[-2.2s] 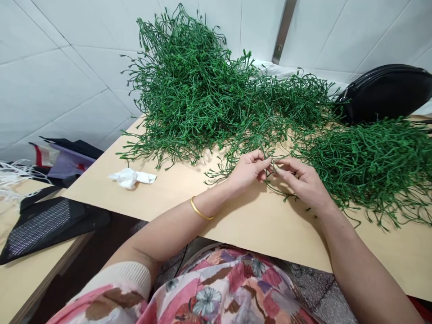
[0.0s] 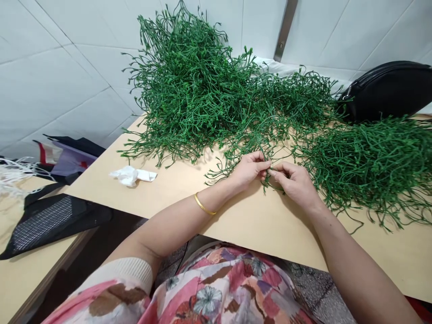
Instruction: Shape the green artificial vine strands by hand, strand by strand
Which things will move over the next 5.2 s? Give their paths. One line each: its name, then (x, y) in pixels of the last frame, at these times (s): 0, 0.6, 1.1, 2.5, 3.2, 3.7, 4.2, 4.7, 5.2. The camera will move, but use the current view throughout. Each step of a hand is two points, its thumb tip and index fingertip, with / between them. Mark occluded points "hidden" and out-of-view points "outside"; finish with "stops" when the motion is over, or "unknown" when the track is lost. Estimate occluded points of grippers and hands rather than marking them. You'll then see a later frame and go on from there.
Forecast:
right hand: (272, 172)/(271, 178) (336, 160)/(332, 167) (371, 147)/(370, 149) (275, 166)/(271, 176) (273, 169)/(266, 165) (275, 170)/(272, 173) (273, 188)/(276, 198) (282, 164)/(284, 173) (277, 170)/(282, 180)

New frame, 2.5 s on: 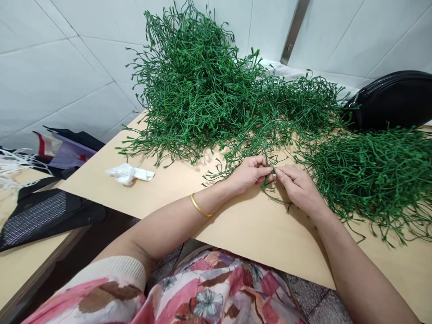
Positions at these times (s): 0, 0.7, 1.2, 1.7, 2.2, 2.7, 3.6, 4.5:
right hand: (276, 172)/(271, 183) (275, 176)/(268, 171) (276, 176)/(273, 179) (274, 196)/(276, 207) (284, 171)/(286, 180) (278, 176)/(283, 187) (274, 178)/(268, 170) (324, 160)/(316, 158)

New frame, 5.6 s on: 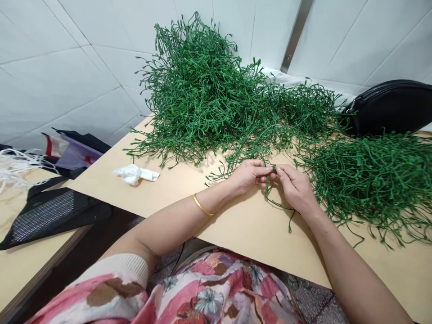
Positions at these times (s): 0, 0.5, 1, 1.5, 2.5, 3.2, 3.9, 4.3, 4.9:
long green artificial vine stem: (267, 193) (266, 197) (262, 202) (254, 207) (253, 207) (247, 202) (250, 205) (255, 218) (256, 197)
short green vine strand: (292, 217) (291, 216) (299, 221) (287, 223) stops
left hand: (276, 170)/(267, 173) (276, 176)/(270, 182) (277, 176)/(270, 181) (277, 179)/(270, 181) (279, 178)/(273, 182) (280, 169)/(266, 175) (278, 172)/(266, 179) (285, 187)/(274, 192) (271, 161)/(274, 167)
right hand: (277, 170)/(270, 173) (277, 171)/(275, 181) (277, 172)/(277, 181) (277, 182)/(290, 192) (401, 152)/(421, 149) (377, 148)/(384, 138) (277, 184)/(277, 190) (285, 202)/(296, 218) unknown

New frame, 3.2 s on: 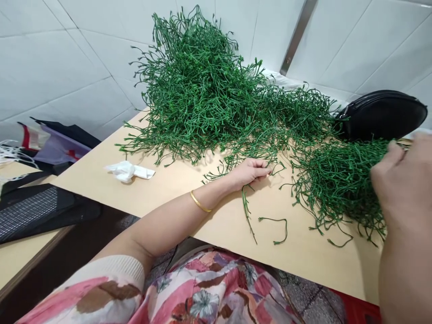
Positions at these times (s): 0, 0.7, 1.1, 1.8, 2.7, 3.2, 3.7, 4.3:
long green artificial vine stem: (245, 202) (248, 205) (253, 217) (253, 197) (254, 198) (254, 197) (254, 207) (258, 207)
short green vine strand: (284, 221) (284, 221) (284, 221) (284, 221) (286, 215) (279, 209) hidden hidden
left hand: (279, 170)/(264, 175) (276, 173)/(264, 179) (283, 188)/(271, 193) (269, 162)/(272, 168) (271, 163)/(272, 168) (272, 162)/(273, 169) (277, 170)/(275, 176) (283, 181)/(271, 189)
right hand: (369, 153)/(375, 144) (274, 184)/(275, 190) (282, 202)/(292, 218) unknown

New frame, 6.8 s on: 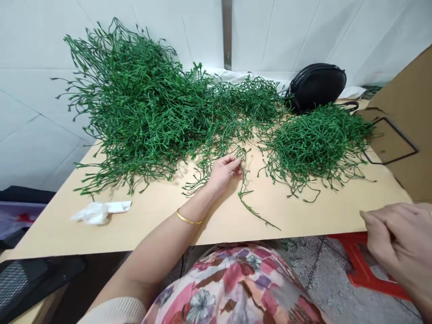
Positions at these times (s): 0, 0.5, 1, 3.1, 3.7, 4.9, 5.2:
long green artificial vine stem: (242, 196) (241, 201) (238, 199) (232, 67) hidden hidden hidden
small green vine sprig: hidden hidden hidden hidden (254, 169) (242, 164) (241, 163)
left hand: (243, 160)/(238, 164) (247, 162)/(245, 166) (245, 161)/(242, 161) (244, 94)/(246, 97) (254, 163)/(251, 163) (240, 158)/(239, 156) (241, 160)/(240, 159)

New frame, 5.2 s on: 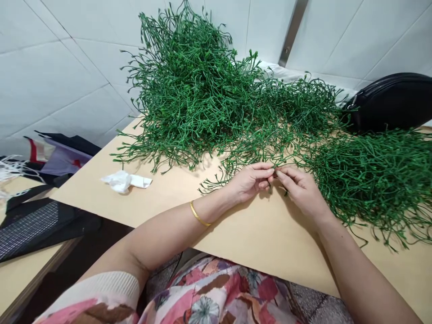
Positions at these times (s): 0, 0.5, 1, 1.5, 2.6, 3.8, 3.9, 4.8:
small green vine sprig: (274, 176) (272, 177) (270, 186) (275, 182) (277, 180) (277, 184) (277, 184) (274, 181)
left hand: (276, 172)/(274, 170) (274, 168)/(269, 171) (273, 171)/(267, 178) (276, 172)/(269, 170) (277, 172)/(275, 170) (280, 181)/(278, 177) (279, 181)/(277, 178) (277, 174)/(271, 175)
right hand: (278, 174)/(272, 180) (272, 178)/(268, 181) (274, 187)/(278, 199) (373, 155)/(380, 139) (284, 178)/(282, 181) (281, 175)/(282, 187) (281, 177)/(280, 186) (278, 178)/(276, 177)

